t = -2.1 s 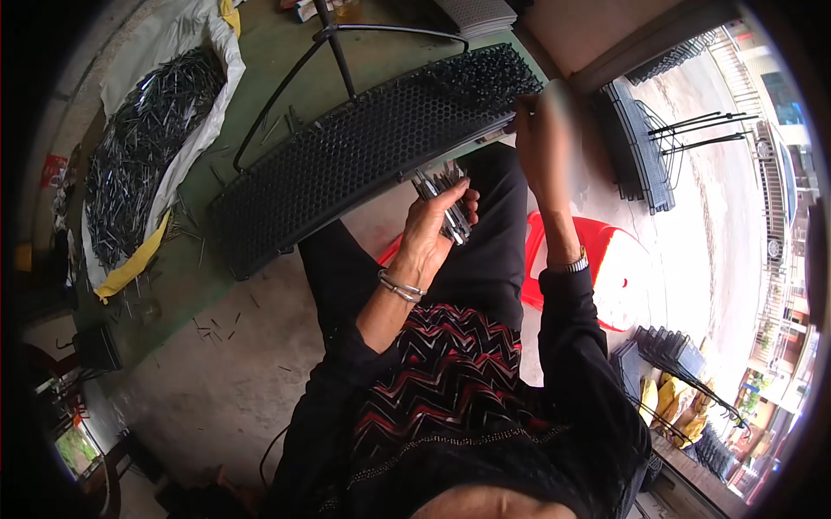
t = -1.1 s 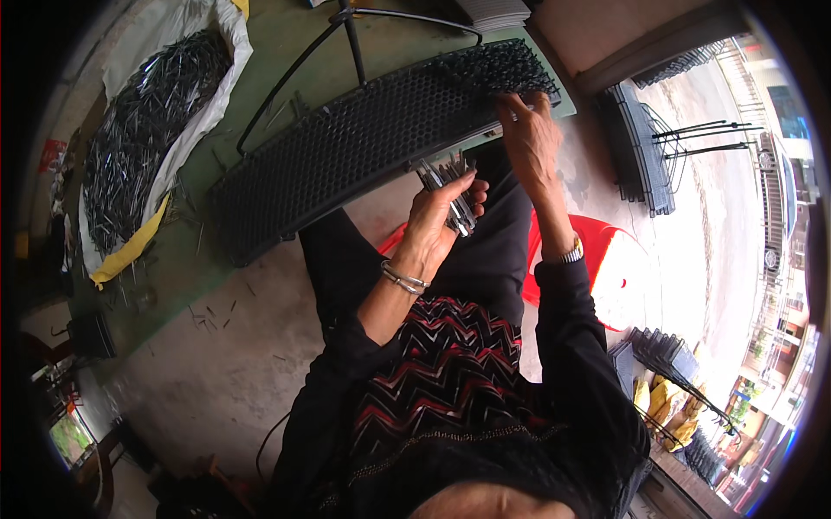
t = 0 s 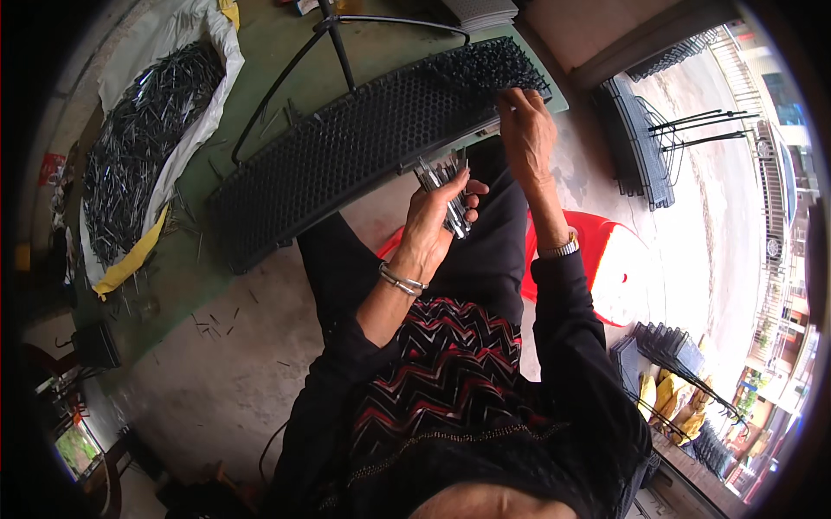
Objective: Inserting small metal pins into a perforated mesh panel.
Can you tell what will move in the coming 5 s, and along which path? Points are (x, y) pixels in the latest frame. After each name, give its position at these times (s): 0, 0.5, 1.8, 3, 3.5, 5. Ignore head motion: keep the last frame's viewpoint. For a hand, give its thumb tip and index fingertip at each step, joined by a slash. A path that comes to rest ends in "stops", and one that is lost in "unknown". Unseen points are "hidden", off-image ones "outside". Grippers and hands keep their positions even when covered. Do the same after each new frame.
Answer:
bundle of metal pins: (445, 195) (436, 193) (425, 190) (432, 195) (429, 191) (436, 195)
left hand: (465, 169)/(471, 171) (458, 170)/(464, 168) (442, 169)/(450, 170) (452, 171)/(456, 176) (450, 167)/(454, 172) (463, 173)/(461, 178)
right hand: (503, 101)/(502, 97) (470, 162)/(471, 168) (502, 130)/(497, 127) (500, 92)/(498, 87) (483, 93)/(483, 85) (474, 154)/(473, 154)

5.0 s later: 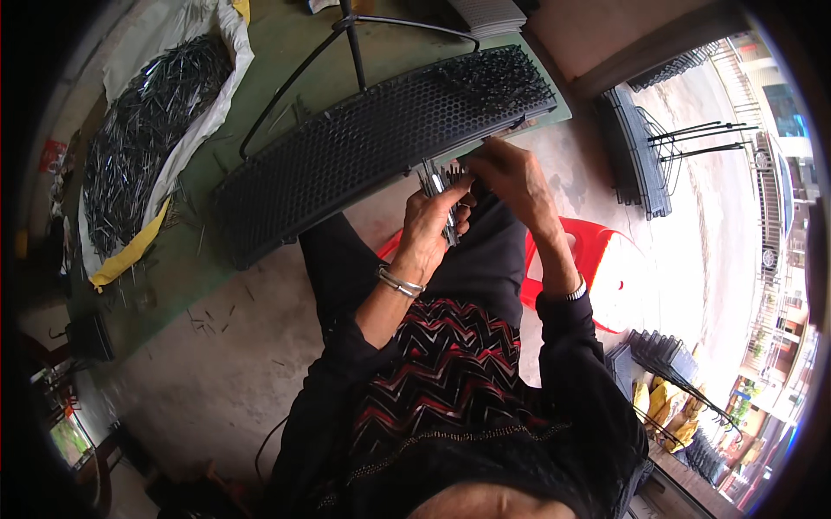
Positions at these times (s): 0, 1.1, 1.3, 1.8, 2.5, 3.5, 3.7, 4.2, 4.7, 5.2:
bundle of metal pins: (441, 197) (437, 199) (431, 195) (424, 187) (433, 190) stops
left hand: (468, 176)/(466, 181) (466, 181)/(465, 177) (456, 174)/(460, 173) (444, 165)/(449, 166) (443, 167)/(454, 166) (446, 167)/(459, 174) (445, 167)/(458, 174) (448, 166)/(461, 174) (454, 166)/(461, 174) (448, 161)/(456, 170)
right hand: (479, 159)/(479, 158) (469, 169)/(463, 169) (468, 161)/(464, 163) (488, 119)/(484, 119) (498, 86)/(497, 83) (491, 90)/(492, 85) (492, 91)/(490, 86) (480, 95)/(479, 81) (474, 140)/(472, 138) (507, 92)/(509, 89)

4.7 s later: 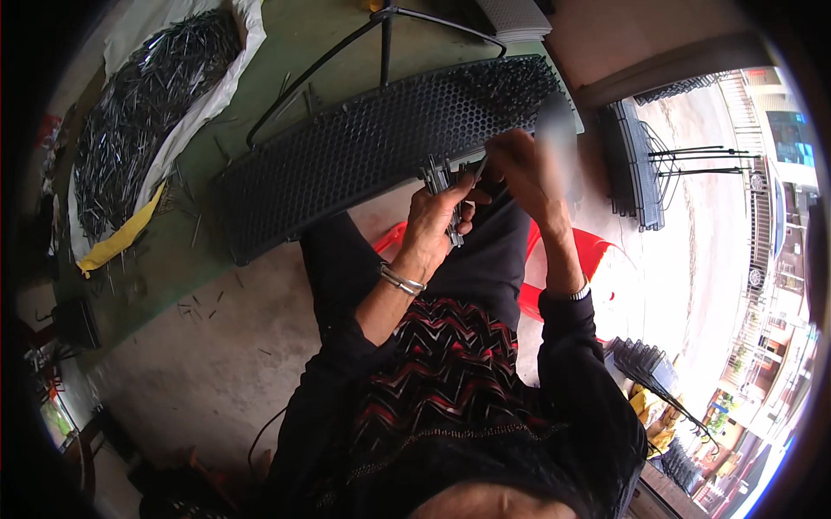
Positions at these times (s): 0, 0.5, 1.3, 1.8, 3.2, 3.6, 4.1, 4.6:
right hand: (494, 149)/(491, 146) (530, 104)/(532, 101) (501, 103)/(505, 98) (489, 159)/(487, 157) (523, 110)/(520, 105) (520, 105)/(514, 98) (513, 114)/(508, 105) (510, 113)/(505, 102)

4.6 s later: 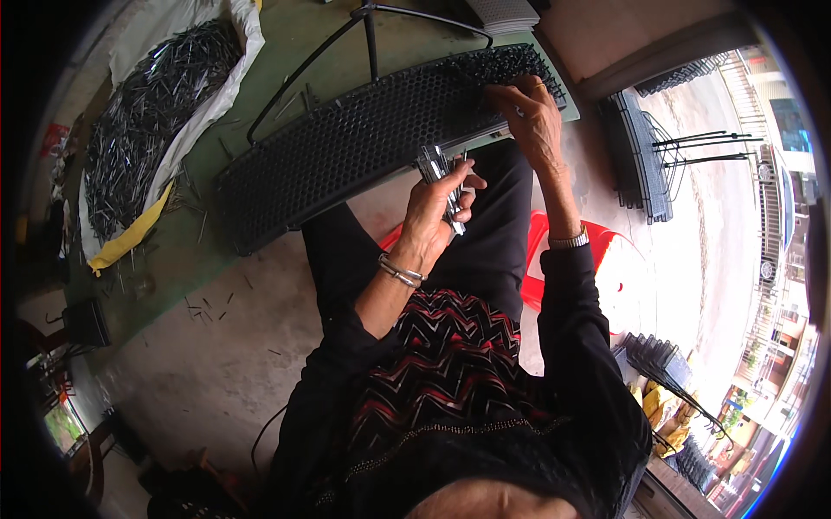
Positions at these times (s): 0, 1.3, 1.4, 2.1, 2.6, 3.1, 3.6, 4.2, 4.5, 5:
bundle of metal pins: (443, 187) (436, 185) (436, 185) (441, 184) (437, 185) (433, 181) (433, 143) (428, 168) (415, 165) (407, 165)
left hand: (465, 162)/(469, 164) (460, 163)/(466, 167) (460, 162)/(467, 169) (454, 155)/(464, 163) (455, 159)/(465, 171) (454, 150)/(463, 161) (468, 140)/(462, 130) (458, 168)/(455, 181) (442, 158)/(447, 173) (433, 155)/(439, 163)
right hand: (499, 101)/(494, 91) (476, 155)/(474, 159) (476, 156)/(472, 160) (521, 104)/(521, 101) (507, 105)/(506, 104) (499, 120)/(500, 106) (472, 129)/(447, 130) (446, 145)/(444, 152) (445, 135)/(442, 142) (482, 69)/(476, 69)

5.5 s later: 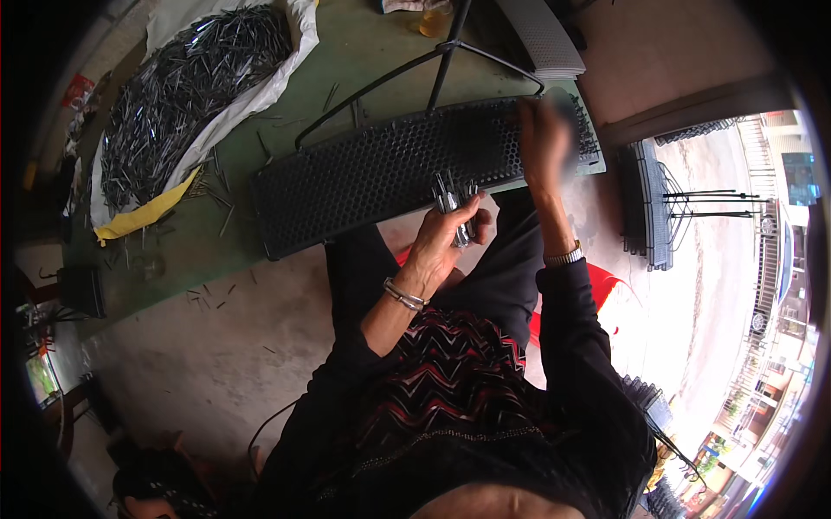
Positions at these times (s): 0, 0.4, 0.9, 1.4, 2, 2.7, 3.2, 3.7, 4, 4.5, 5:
left hand: (477, 196)/(483, 199) (477, 172)/(482, 179) (466, 175)/(473, 180) (479, 184)/(481, 194) (482, 193)/(485, 201) (476, 196)/(484, 199) (471, 194)/(475, 201) (474, 198)/(484, 200) stops
right hand: (525, 103)/(523, 98) (509, 166)/(505, 149) (489, 204)/(482, 183) (498, 174)/(494, 177) (495, 180)/(494, 184) (491, 179)/(489, 179) (530, 135)/(531, 134) (521, 105)/(524, 102) (518, 106)/(520, 101) (519, 102)/(520, 97) (504, 116)/(506, 105)

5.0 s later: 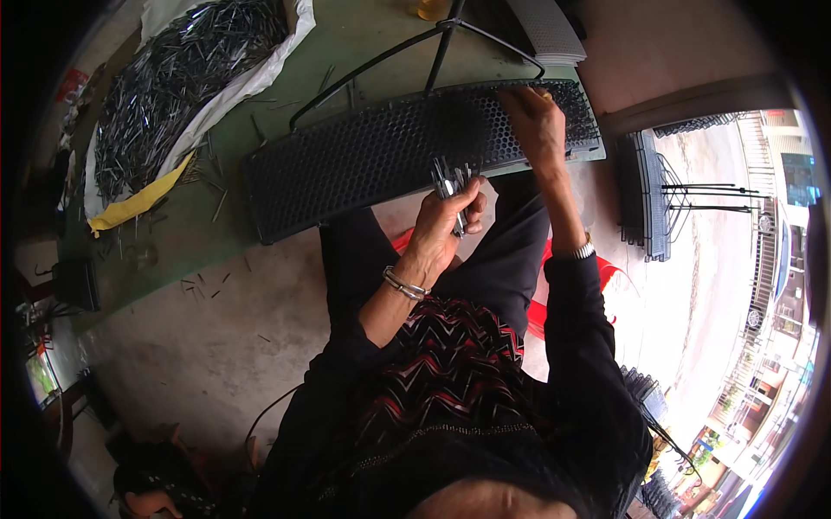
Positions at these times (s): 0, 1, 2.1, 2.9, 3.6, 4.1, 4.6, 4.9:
right hand: (503, 98)/(504, 88) (513, 99)/(515, 94) (495, 167)/(495, 169) (506, 163)/(501, 161) (529, 103)/(528, 100) (522, 113)/(527, 102) (521, 150)/(519, 150) (543, 108)/(546, 108)

